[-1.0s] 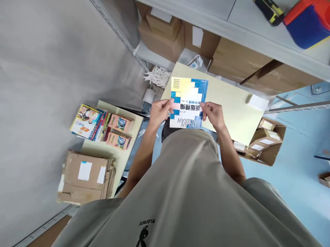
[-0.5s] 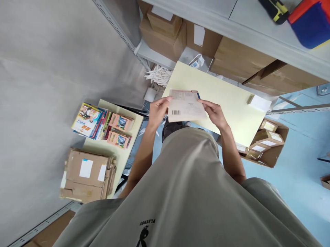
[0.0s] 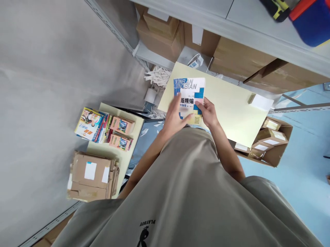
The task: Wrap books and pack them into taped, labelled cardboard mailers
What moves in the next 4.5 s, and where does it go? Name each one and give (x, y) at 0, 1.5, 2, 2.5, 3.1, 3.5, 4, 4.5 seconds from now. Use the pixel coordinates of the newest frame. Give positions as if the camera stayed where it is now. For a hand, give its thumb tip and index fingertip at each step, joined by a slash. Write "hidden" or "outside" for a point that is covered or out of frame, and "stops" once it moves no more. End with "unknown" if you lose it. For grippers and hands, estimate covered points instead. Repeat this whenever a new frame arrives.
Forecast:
blue and white book: (189, 100) (183, 84) stops
white foam wrapping sheet: hidden (167, 100) (167, 100) (167, 100) (167, 100) (166, 100) (154, 94) (141, 84)
left hand: (193, 114)/(181, 91) (163, 96)/(163, 94) unknown
right hand: (195, 101)/(191, 97) (185, 86)/(188, 86) (161, 88)/(161, 87) (171, 99)/(172, 98) (171, 100)/(171, 98) (173, 98)/(174, 100) (161, 95)/(162, 97) (149, 76)/(149, 79)

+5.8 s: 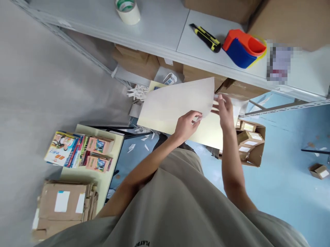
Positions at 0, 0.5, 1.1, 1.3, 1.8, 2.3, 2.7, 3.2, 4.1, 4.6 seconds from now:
blue and white book: (160, 100) (160, 100) (160, 100) (160, 100) (159, 101) (160, 93) (179, 93) (189, 117) stops
white foam wrapping sheet: (178, 106) (190, 116) (177, 114) (171, 111) (165, 106) (170, 103) (196, 104) (196, 104) (197, 106) (191, 110)
left hand: (198, 119)/(201, 118) (181, 117)/(176, 109) (161, 122)/(159, 115) (158, 118)/(159, 114) (158, 98)/(154, 93) (158, 87)/(155, 87) (174, 89)/(169, 90) (187, 110)/(183, 111) (180, 114)/(177, 114) (184, 117)/(183, 120)
right hand: (216, 94)/(213, 95) (210, 119)/(211, 123) (199, 127)/(202, 124) (189, 122)/(190, 120) (165, 116)/(166, 118) (165, 117)/(165, 119) (180, 112)/(178, 113) (195, 117)/(193, 122) (204, 123)/(203, 125) (183, 119)/(182, 121)

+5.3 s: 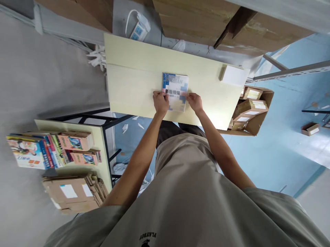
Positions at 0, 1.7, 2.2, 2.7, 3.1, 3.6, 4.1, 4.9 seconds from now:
blue and white book: (174, 93) (153, 88) (152, 93) (151, 92) stops
white foam wrapping sheet: (170, 93) (139, 89) (140, 91) (145, 92) (145, 93) stops
yellow and black utility knife: outside outside outside outside outside outside outside (143, 67)
right hand: (186, 96)/(186, 96) (141, 76)/(144, 68) (144, 77)/(146, 71) (152, 98)/(152, 92) (150, 101)/(149, 93) (157, 43)/(152, 23) outside (148, 77)/(148, 67)

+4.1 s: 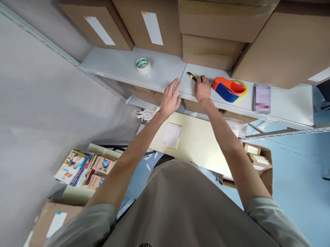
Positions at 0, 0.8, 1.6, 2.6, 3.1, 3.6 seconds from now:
yellow and black utility knife: (195, 78) (175, 122) (168, 130) (167, 129) (163, 135) (156, 148)
left hand: (183, 95)/(182, 80) (165, 139)/(167, 131) (163, 133)/(168, 127) stops
right hand: (195, 83)/(196, 77) (176, 127)/(177, 122) (166, 133)/(170, 128) (166, 132)/(168, 128) (164, 139)/(164, 136) (158, 152)/(157, 150)

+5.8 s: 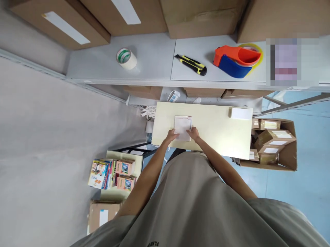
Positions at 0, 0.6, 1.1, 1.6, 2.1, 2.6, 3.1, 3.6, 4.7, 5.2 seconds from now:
blue and white book: (183, 128) (197, 118) (202, 110) (196, 111) (194, 119) (200, 118) (199, 118) (196, 113) (166, 123) (164, 117)
white foam wrapping sheet: (183, 128) (197, 118) (201, 111) (196, 112) (194, 120) (201, 119) (199, 119) (196, 113) (165, 123) (164, 117)
left hand: (184, 134)/(179, 130) (190, 115)/(191, 120) (186, 122)/(189, 114) (189, 124)/(192, 119) (195, 133)/(197, 123) (178, 128)/(180, 116) (181, 121)/(180, 111) (194, 124)/(194, 115) (161, 126)/(163, 121) (160, 124)/(157, 118)
right hand: (187, 130)/(190, 128) (199, 121)/(201, 120) (209, 118)/(207, 110) (195, 116)/(196, 117) (195, 120)/(197, 129) (220, 112)/(210, 114) (221, 113)/(211, 116) (196, 121)/(190, 122) unknown

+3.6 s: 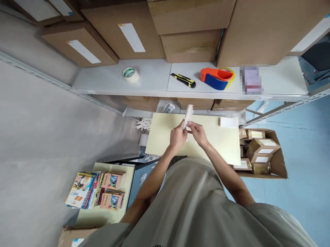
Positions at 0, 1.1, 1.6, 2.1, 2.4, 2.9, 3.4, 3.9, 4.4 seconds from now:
blue and white book: (188, 117) (161, 131) (160, 126) stops
white foam wrapping sheet: (188, 117) (161, 131) (160, 126) stops
cardboard mailer box with white labels: (77, 238) (77, 238) (77, 238) (77, 238) (77, 238) outside outside (93, 229) (143, 193)
left hand: (187, 129)/(187, 120) (156, 135)/(158, 130) (156, 132)/(153, 128) (133, 174)/(132, 169) (108, 231)/(107, 227) outside unknown

